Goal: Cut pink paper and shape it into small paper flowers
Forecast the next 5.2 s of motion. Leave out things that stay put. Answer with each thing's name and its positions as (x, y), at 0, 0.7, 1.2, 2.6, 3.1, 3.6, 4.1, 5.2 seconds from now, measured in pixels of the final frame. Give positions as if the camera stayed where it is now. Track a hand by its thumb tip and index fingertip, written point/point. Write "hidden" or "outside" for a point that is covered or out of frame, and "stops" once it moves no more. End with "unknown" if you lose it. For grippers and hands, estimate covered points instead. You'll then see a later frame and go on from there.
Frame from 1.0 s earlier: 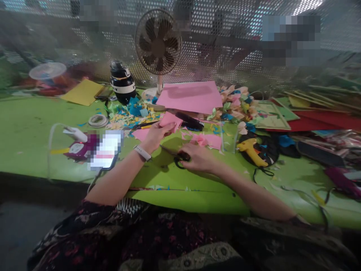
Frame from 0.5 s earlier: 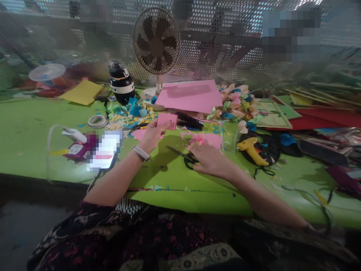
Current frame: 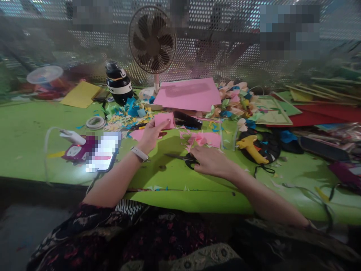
black-handled scissors: (185, 158) (189, 140) (188, 139) (183, 153) (178, 163) stops
small folded pink paper: (164, 120) (163, 120) (170, 126) (161, 136) (163, 133) (173, 131) (173, 131) hidden
thin pink paper strip: hidden hidden hidden (180, 139) (180, 139) (180, 137) (181, 137) (178, 131)
left hand: (172, 120)/(167, 122) (170, 118)/(165, 120) (178, 123)/(173, 126) (166, 141)/(164, 135) (160, 126)/(157, 122) (169, 135)/(175, 131) (169, 138)/(173, 137) (177, 133)/(177, 125)
right hand: (197, 163)/(193, 157) (186, 147)/(193, 146) (183, 142)/(190, 146) (177, 155)/(186, 157) (185, 170)/(188, 163) (186, 141)/(183, 139) (184, 140)/(181, 141) (180, 134)/(179, 134)

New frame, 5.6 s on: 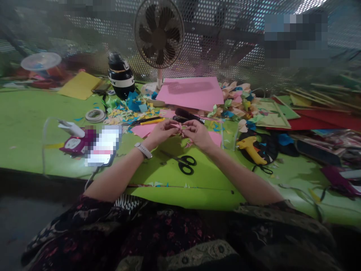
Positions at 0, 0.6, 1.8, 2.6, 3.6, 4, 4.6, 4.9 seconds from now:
thin pink paper strip: (180, 128) (183, 122) (174, 122) (182, 121) (181, 123) (186, 123) (191, 128) (187, 123)
blue-handled quilling tool: hidden hidden (193, 119) (191, 131) (191, 133) (190, 134) (190, 137) (193, 136)
left hand: (181, 129)/(180, 126) (185, 129)/(183, 131) (178, 124)/(178, 127) (184, 130)/(183, 131) (187, 132)/(183, 132) (187, 132)/(182, 133) (186, 132)/(182, 134) (186, 129)/(180, 133)
right hand: (180, 130)/(183, 126) (185, 124)/(186, 118) (197, 122)/(195, 119) (194, 132)/(189, 132) (194, 134)/(187, 133) (194, 134)/(187, 133) (192, 137)/(186, 138) (187, 140)/(185, 134)

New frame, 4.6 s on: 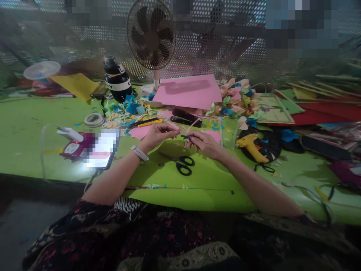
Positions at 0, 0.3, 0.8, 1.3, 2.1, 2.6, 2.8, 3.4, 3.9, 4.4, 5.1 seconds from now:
thin pink paper strip: (186, 128) (182, 124) (180, 123) (182, 125) (183, 127) (183, 129) (184, 127) (185, 125) (186, 126) (185, 127) (185, 133)
left hand: (181, 133)/(178, 134) (181, 129)/(176, 134) (182, 131)/(179, 132) (183, 132)/(179, 134) (184, 135)/(180, 135) (183, 133)/(182, 132) (182, 133)/(182, 130) (182, 133)/(183, 129) (184, 133)/(183, 131) stops

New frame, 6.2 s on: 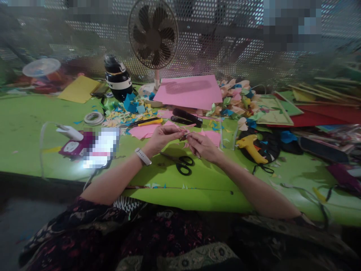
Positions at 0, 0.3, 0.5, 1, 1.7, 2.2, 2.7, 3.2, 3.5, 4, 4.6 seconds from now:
thin pink paper strip: (186, 130) (187, 128) (187, 128) (182, 124) (184, 126) (184, 126) (184, 126) (183, 125) (184, 128) stops
right hand: (184, 138)/(184, 143) (184, 138)/(184, 143) (184, 139)/(186, 146) (183, 139)/(182, 134) (183, 138)/(182, 141) (184, 138)/(180, 138) (185, 138)/(180, 134) (184, 137)/(181, 135) (184, 138)/(180, 141) (184, 138)/(179, 135) (185, 137)/(181, 139)

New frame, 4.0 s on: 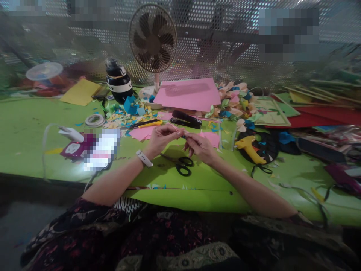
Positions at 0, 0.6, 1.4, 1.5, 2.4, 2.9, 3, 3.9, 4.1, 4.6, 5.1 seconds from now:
thin pink paper strip: (183, 132) (183, 132) (181, 132) (182, 132) (174, 125) (179, 129) (183, 134) (188, 134) (188, 134) (187, 126) (188, 125)
blue-handled quilling tool: (188, 137) (187, 136) (189, 138) (188, 137) (184, 136) (198, 129) (195, 132) (205, 130) (205, 130) (189, 134) (189, 134)
left hand: (184, 133)/(179, 135) (183, 132)/(182, 131) (183, 130)/(180, 132) (183, 131)/(179, 133) (174, 122)/(172, 123) (178, 126)/(175, 129) (181, 130)/(178, 134) (188, 137)/(186, 137) (187, 136)/(185, 136) (183, 131)/(182, 130) (185, 134)/(183, 130)
right hand: (184, 139)/(178, 137) (184, 138)/(181, 141) (183, 140)/(182, 136) (184, 138)/(182, 136) (185, 138)/(183, 146) (192, 134)/(193, 135) (187, 137)/(187, 137) (192, 131)/(193, 133) (192, 131)/(193, 133) (192, 131)/(189, 145) (191, 132)/(187, 146)

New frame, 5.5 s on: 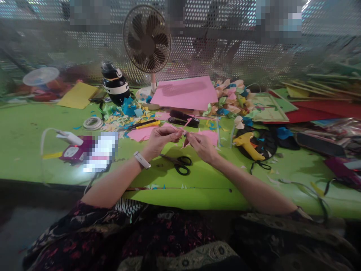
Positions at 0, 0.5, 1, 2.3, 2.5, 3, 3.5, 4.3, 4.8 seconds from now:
thin pink paper strip: (186, 126) (185, 126) (183, 125) (180, 125) (180, 127) (180, 128) (181, 128) (181, 130) (181, 131)
right hand: (186, 133)/(185, 148) (185, 135)/(184, 150) (184, 135)/(180, 135) (181, 140)/(176, 139) (181, 140)/(176, 134) (182, 138)/(178, 136) (183, 137)/(182, 140) (180, 141)/(176, 137) (181, 139)/(178, 136)

